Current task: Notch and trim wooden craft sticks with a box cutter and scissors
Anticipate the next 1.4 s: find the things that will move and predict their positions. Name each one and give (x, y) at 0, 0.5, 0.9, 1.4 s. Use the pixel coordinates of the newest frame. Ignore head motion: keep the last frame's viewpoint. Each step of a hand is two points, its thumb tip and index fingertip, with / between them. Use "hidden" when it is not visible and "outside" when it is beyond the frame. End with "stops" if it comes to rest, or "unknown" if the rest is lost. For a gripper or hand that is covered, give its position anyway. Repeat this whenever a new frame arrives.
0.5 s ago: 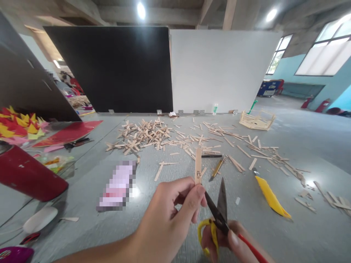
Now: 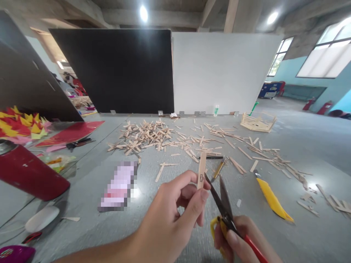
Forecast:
scissors with red and yellow handles: (240, 218) (257, 211) (251, 194) (250, 200)
marked wooden craft stick: (201, 177) (210, 194) (213, 202) (216, 208)
left hand: (211, 184)/(209, 196) (196, 188)/(213, 185) (213, 204)/(219, 211) (219, 217)/(218, 236)

